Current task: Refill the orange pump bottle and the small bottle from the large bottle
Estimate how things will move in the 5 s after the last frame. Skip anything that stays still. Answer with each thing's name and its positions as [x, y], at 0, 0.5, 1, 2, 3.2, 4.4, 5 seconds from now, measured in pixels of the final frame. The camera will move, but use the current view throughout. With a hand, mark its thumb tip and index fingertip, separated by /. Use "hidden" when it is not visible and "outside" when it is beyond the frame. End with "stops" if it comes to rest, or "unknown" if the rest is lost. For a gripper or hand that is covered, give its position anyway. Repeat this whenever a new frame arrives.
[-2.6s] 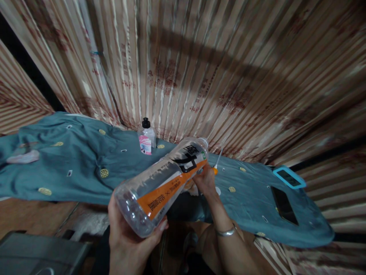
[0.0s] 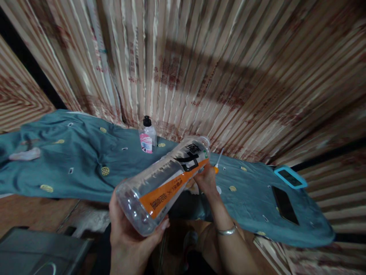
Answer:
left hand: [170, 210]/[130, 187] [165, 213]/[140, 188] [147, 210]/[144, 187] [155, 209]/[139, 186] [166, 211]/[143, 188] stops

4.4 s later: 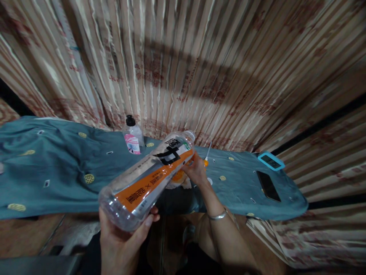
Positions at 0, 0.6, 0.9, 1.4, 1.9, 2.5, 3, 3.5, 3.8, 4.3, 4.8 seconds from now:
left hand: [156, 206]/[129, 188] [155, 206]/[127, 189] [155, 207]/[126, 190] [156, 207]/[126, 191] [157, 208]/[126, 192] [158, 208]/[128, 194] [158, 210]/[126, 194] [158, 210]/[123, 193] [158, 211]/[124, 193] [158, 211]/[126, 192] [157, 213]/[123, 193]

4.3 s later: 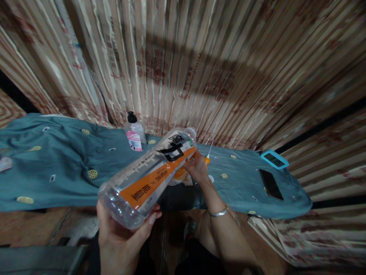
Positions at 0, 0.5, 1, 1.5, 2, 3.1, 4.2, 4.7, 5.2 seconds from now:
left hand: [159, 206]/[128, 187] [157, 208]/[125, 188] [161, 210]/[125, 186] [159, 205]/[121, 181] [159, 207]/[120, 180] [158, 205]/[119, 179] [161, 207]/[116, 181] [161, 207]/[119, 183] [161, 209]/[122, 184]

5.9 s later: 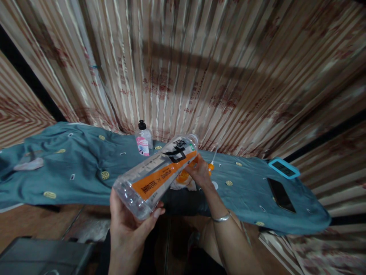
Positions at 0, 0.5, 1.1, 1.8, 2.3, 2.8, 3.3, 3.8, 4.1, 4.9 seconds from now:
left hand: [166, 202]/[131, 179] [167, 202]/[131, 179] [166, 203]/[129, 179] [160, 204]/[131, 182] [149, 199]/[134, 182] [156, 198]/[134, 182] [148, 194]/[136, 183] [147, 195]/[134, 182] [151, 197]/[132, 183] [158, 198]/[125, 182]

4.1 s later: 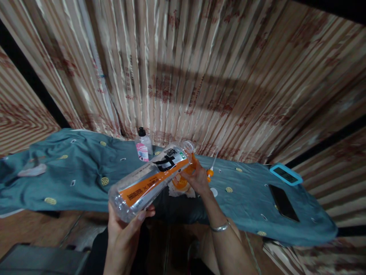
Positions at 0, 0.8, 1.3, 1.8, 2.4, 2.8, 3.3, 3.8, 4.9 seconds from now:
left hand: [148, 205]/[130, 190] [154, 207]/[123, 189] [153, 207]/[120, 187] [153, 207]/[117, 188] [153, 208]/[121, 187] [153, 207]/[120, 190] [153, 208]/[120, 190] [154, 208]/[120, 191] [155, 208]/[118, 188]

